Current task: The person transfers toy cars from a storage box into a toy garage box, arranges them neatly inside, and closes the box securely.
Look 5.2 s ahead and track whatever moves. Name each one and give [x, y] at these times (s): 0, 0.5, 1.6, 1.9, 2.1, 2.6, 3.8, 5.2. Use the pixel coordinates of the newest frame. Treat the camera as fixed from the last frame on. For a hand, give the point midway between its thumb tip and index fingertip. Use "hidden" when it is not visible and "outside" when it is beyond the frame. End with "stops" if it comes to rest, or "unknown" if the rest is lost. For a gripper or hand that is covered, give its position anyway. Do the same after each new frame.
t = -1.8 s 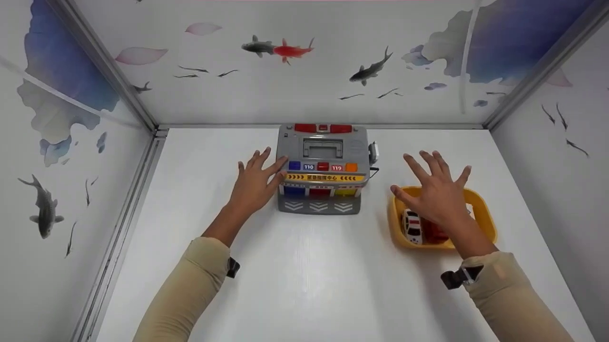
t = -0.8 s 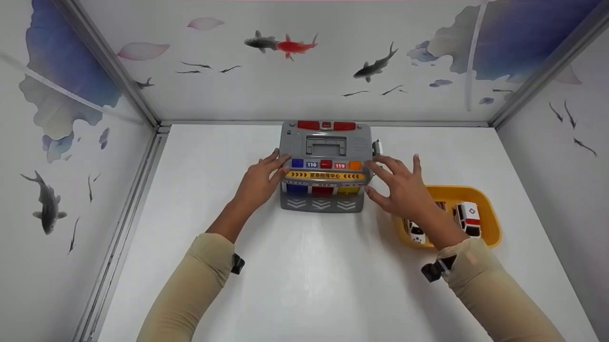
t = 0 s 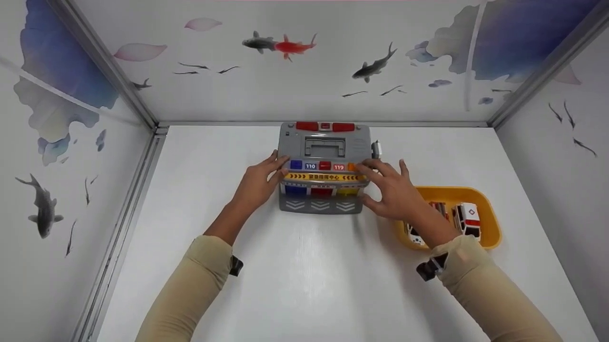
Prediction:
white toy ambulance: [467, 219] [467, 219] [467, 219] [467, 219] [467, 219] [467, 222] [464, 211] [406, 215]
right hand: [362, 182] [364, 183] [427, 199] [445, 204] [455, 209] [457, 228] [459, 216] [399, 214]

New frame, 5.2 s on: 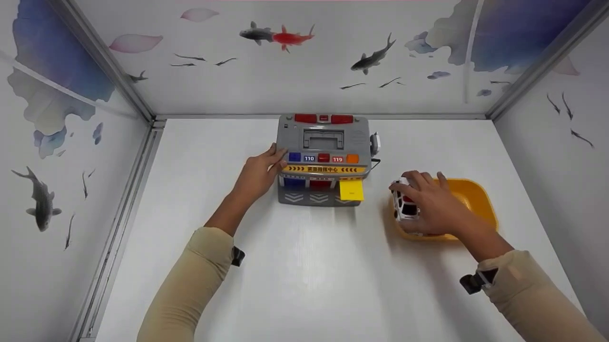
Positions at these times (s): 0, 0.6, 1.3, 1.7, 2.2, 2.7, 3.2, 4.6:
white toy ambulance: [405, 202] [384, 210] [365, 224] [350, 221] [347, 216] [347, 211] [344, 206] hidden
right hand: [397, 206] [377, 216] [358, 230] [346, 226] [343, 219] [345, 218] [348, 207] [349, 208]

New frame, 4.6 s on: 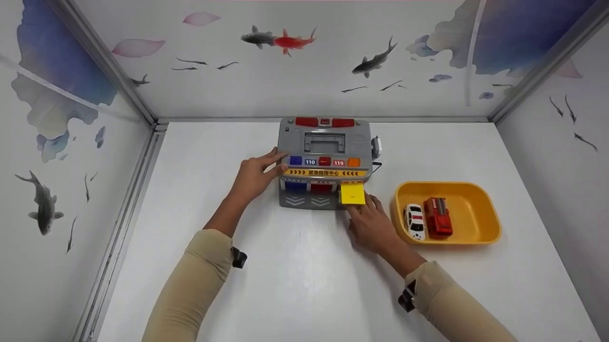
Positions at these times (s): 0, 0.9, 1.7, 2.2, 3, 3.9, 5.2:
right hand: [351, 211] [351, 207] [355, 212] [368, 213] [354, 188] [350, 184] [350, 181]

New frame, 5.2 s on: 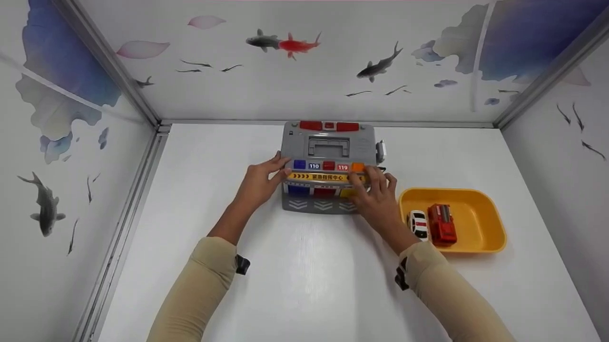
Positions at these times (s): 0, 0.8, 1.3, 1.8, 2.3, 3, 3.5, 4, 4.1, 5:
right hand: [353, 186] [354, 184] [354, 183] [352, 185] [352, 185] [328, 183] [334, 182] [335, 182] [335, 183] [381, 202]

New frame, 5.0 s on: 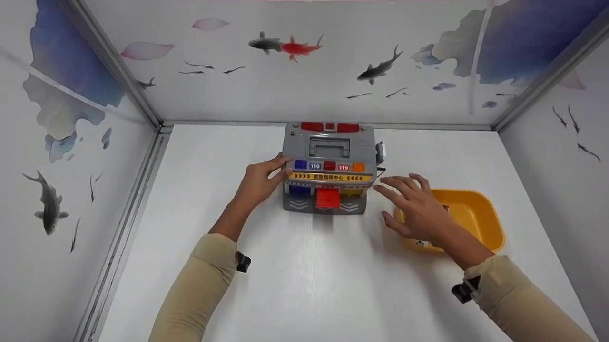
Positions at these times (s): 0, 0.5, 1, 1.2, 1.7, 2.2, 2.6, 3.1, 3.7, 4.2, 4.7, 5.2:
red toy fire truck: [440, 223] [440, 223] [440, 223] [443, 224] [444, 224] [445, 216] [431, 215] [411, 216] [389, 220] [368, 225] [344, 231] [331, 231]
right hand: [381, 201] [422, 211] [435, 226] [435, 228] [437, 228] [439, 220] [426, 217] [407, 219] [384, 223] [363, 227] [339, 231] [327, 230]

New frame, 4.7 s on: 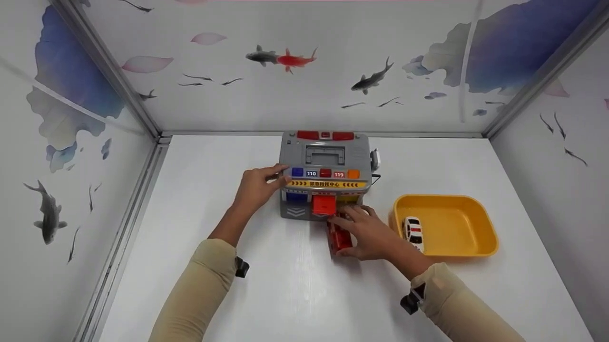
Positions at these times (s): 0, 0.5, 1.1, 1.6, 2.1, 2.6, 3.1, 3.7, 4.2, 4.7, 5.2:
red toy fire truck: [340, 237] [328, 236] [325, 229] [321, 226] [320, 222] [320, 221] [320, 220] [319, 217] hidden hidden hidden
right hand: [336, 238] [324, 236] [324, 234] [322, 229] [323, 224] [323, 223] [326, 222] [330, 219] [324, 227] [326, 225] [328, 219]

